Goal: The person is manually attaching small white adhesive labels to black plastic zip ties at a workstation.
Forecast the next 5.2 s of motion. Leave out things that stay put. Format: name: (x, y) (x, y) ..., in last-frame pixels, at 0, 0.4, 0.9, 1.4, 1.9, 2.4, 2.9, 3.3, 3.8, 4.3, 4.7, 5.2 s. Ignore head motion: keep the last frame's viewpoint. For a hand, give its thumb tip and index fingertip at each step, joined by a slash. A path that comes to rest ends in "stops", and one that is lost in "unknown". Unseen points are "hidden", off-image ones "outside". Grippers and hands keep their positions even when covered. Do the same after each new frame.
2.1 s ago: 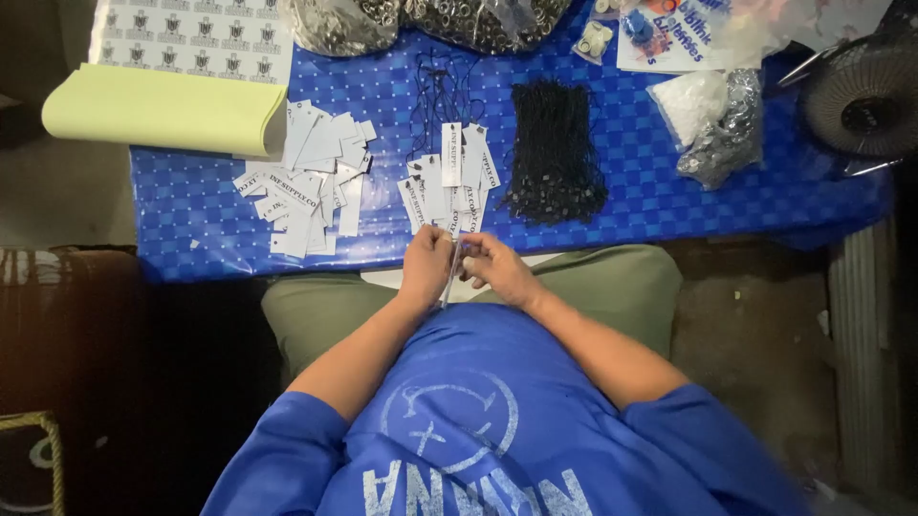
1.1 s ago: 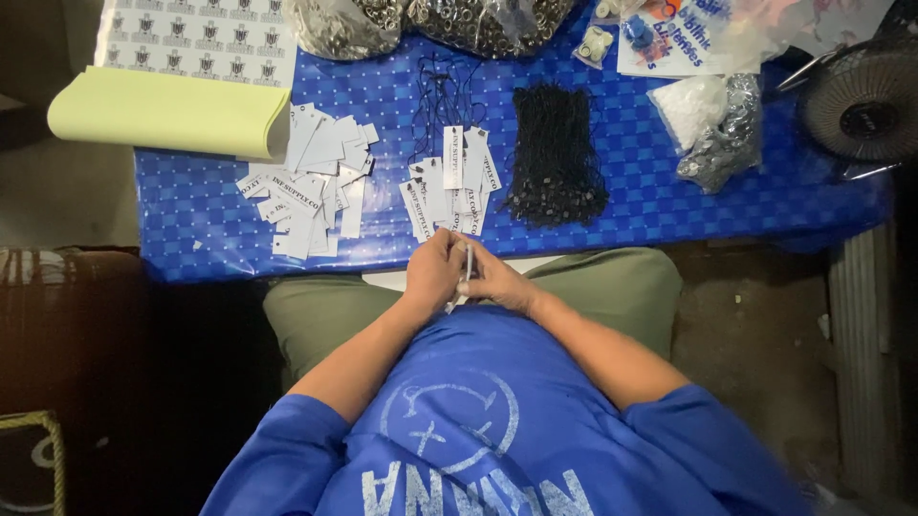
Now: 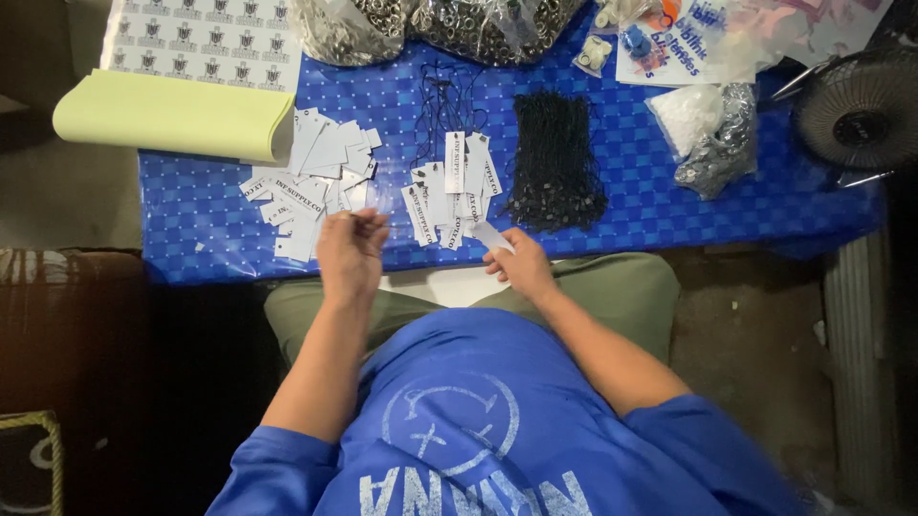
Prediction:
white printed hang tag: (491, 238) (504, 224) (497, 67) (482, 170) (483, 181) (483, 181) (483, 181) (483, 181) (483, 181) hidden hidden hidden
black tag string with lock: hidden hidden hidden hidden hidden hidden (590, 200) (591, 202) (479, 262) (456, 256) (463, 247) (465, 245)
left hand: (348, 214)/(349, 219) (355, 242)/(355, 245) (381, 240)/(382, 239) (394, 247)/(396, 242) (398, 251)/(396, 244) (405, 255)/(398, 243) (406, 254)/(399, 243) (408, 256)/(400, 244) (471, 251)/(481, 237) (409, 237)/(399, 220) (399, 238)/(392, 226) (407, 240)/(412, 245)
right hand: (497, 252)/(493, 244) (515, 226)/(517, 228) (518, 92)/(509, 99) (488, 199)/(485, 184) (559, 209)/(575, 187) (580, 210)/(588, 197) (583, 209)/(589, 206) (586, 209)/(585, 200) (476, 272)/(469, 269) (494, 261)/(488, 251) (512, 244)/(511, 239) (517, 240)/(516, 233)

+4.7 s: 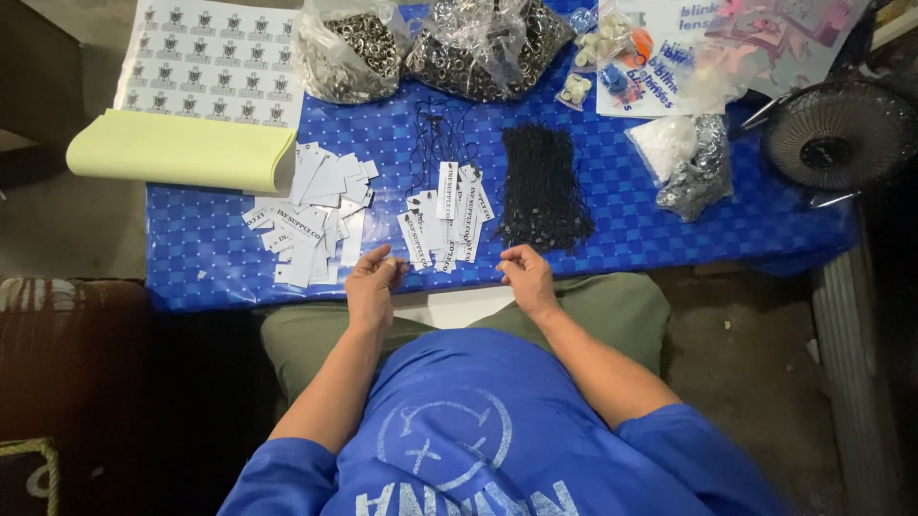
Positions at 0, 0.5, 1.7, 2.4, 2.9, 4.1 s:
white printed hang tag: (301, 261) (301, 261) (301, 261) (303, 249) (287, 228) (459, 276)
black tag string with lock: (456, 268) (458, 266) (459, 290) (490, 281) (487, 282) (479, 271)
left hand: (395, 260)/(388, 249) (402, 262)/(407, 267) (459, 287)/(453, 299) (320, 265)/(300, 251) (312, 251)/(300, 256) (451, 287)/(446, 276)
right hand: (504, 265)/(502, 260) (508, 261)/(507, 254) (456, 294)/(459, 298) (497, 263)/(501, 265) (496, 262)/(500, 265) (480, 273)/(483, 275)

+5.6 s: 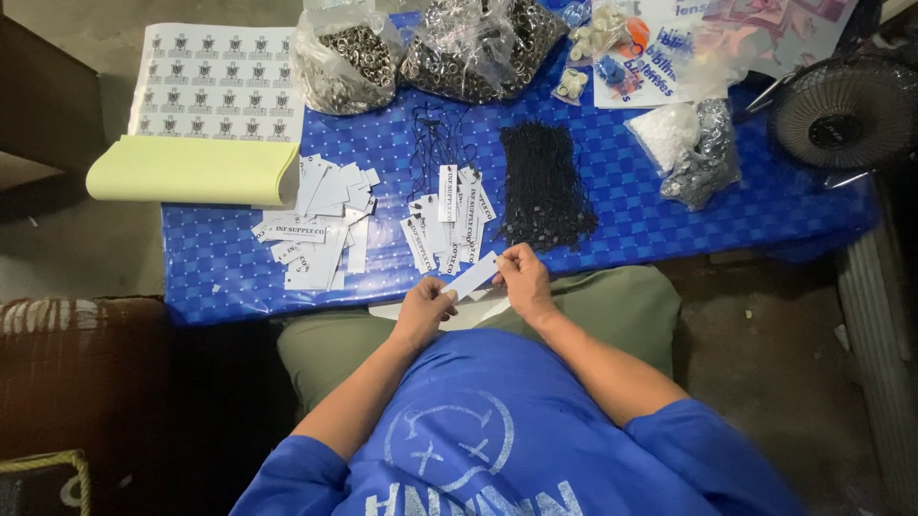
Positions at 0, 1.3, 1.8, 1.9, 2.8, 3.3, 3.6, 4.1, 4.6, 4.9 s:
white printed hang tag: (470, 277) (459, 294) (462, 298) (463, 297) (447, 289) (451, 287) (452, 288) (451, 290) (451, 304) (450, 304)
black tag string with lock: (498, 265) (468, 272) (468, 272) (468, 272) (470, 270) (468, 273) (469, 273) (465, 276) stops
left hand: (453, 294)/(451, 296) (459, 275)/(463, 269) (463, 277)/(465, 276) (461, 279)/(465, 274) (440, 272)/(446, 259) (464, 279)/(463, 272) (467, 280)/(469, 273) (456, 273)/(461, 275) (458, 278)/(461, 282) (462, 279)/(460, 285)
right hand: (499, 259)/(502, 262) (468, 274)/(474, 279) (468, 275)/(473, 282) (470, 272)/(475, 279) (470, 270)/(474, 275) (471, 273)/(473, 282) (474, 271)/(476, 279) (468, 279)/(474, 283) (464, 285)/(470, 283) (462, 287)/(467, 279)

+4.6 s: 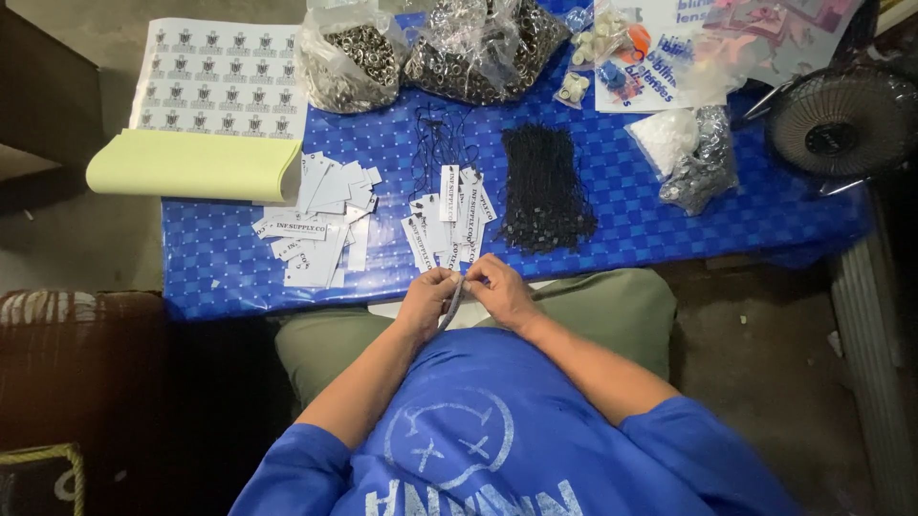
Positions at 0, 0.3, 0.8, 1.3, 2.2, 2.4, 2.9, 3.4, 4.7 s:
white printed hang tag: (452, 302) (452, 302) (454, 297) (464, 289) (460, 274) (467, 253) (483, 244) (487, 233) (510, 245)
black tag string with lock: (463, 278) (463, 280) (458, 282) (451, 273) (412, 270) (421, 249) (434, 243) (436, 236) (448, 276)
left hand: (458, 278)/(461, 281) (463, 279)/(460, 284) (447, 272)/(448, 282) (432, 262)/(440, 268) (356, 254)/(367, 257) (357, 257)/(368, 259) (377, 257)/(379, 266) (386, 260)/(386, 265) (369, 262)/(371, 268)
right hand: (465, 284)/(471, 282) (462, 286)/(468, 278) (457, 292)/(459, 277) (471, 280)/(462, 261) (485, 272)/(482, 264) (489, 262)/(483, 253) (489, 266)/(491, 254) (496, 256)/(495, 244) (517, 244)/(521, 235)

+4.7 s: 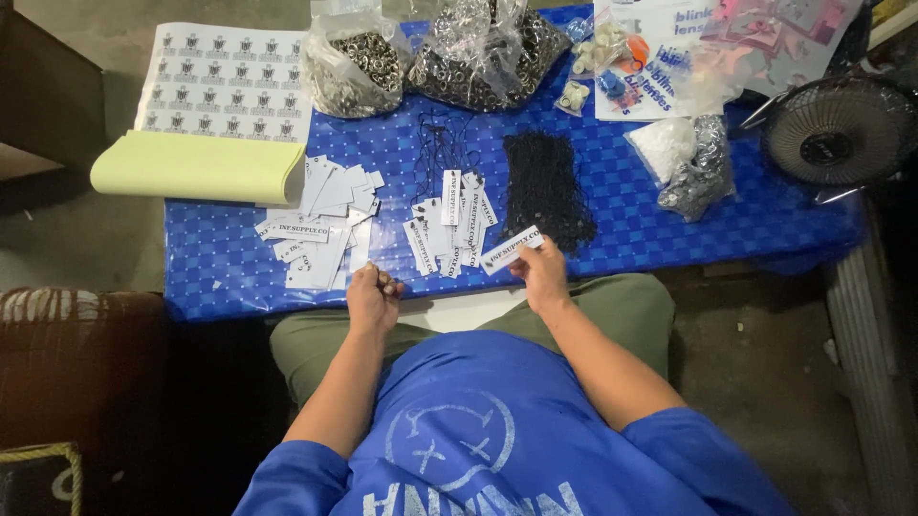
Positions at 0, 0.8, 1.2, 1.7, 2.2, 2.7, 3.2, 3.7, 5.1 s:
white printed hang tag: (511, 249) (505, 252) (504, 250) (505, 253) (502, 228) (472, 124) (497, 178) (479, 204) (480, 201)
black tag string with lock: (449, 280) (440, 276) (438, 275) (440, 279) (439, 264) (430, 160) (458, 150) (461, 156) hidden
left hand: (371, 265)/(373, 270) (361, 267)/(365, 273) (354, 271)/(361, 275) (352, 273)/(359, 276) (353, 275)/(362, 276) (358, 276)/(361, 278) (363, 273)/(370, 276) (374, 272)/(380, 276) (421, 284)/(413, 281)
right hand: (518, 248)/(522, 240) (521, 248)/(525, 233) (522, 246)/(525, 234) (523, 246)/(523, 235) (521, 223)/(520, 207) (503, 142)/(496, 118) (508, 210)/(524, 175) (489, 248)/(497, 216) (536, 250)/(538, 251)

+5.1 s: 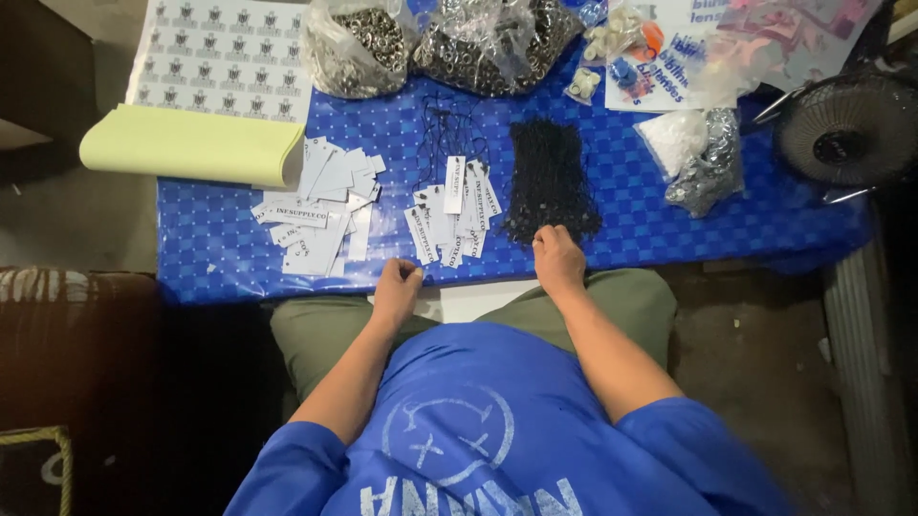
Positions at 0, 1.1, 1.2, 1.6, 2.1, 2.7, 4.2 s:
black tag string with lock: (546, 224) (548, 232) (544, 235) (525, 246) (530, 252) (560, 238) (453, 273)
left hand: (422, 273)/(413, 269) (421, 272)/(416, 269) (427, 271)/(424, 266) (517, 271)/(524, 228) (530, 256)/(537, 253) (510, 241)/(510, 239) (453, 279)/(459, 246)
right hand: (538, 242)/(540, 242) (540, 240)/(544, 237) (537, 243)/(538, 239) (526, 253)/(523, 246) (540, 262)/(538, 257) (608, 233)/(611, 225) (453, 293)/(447, 278)

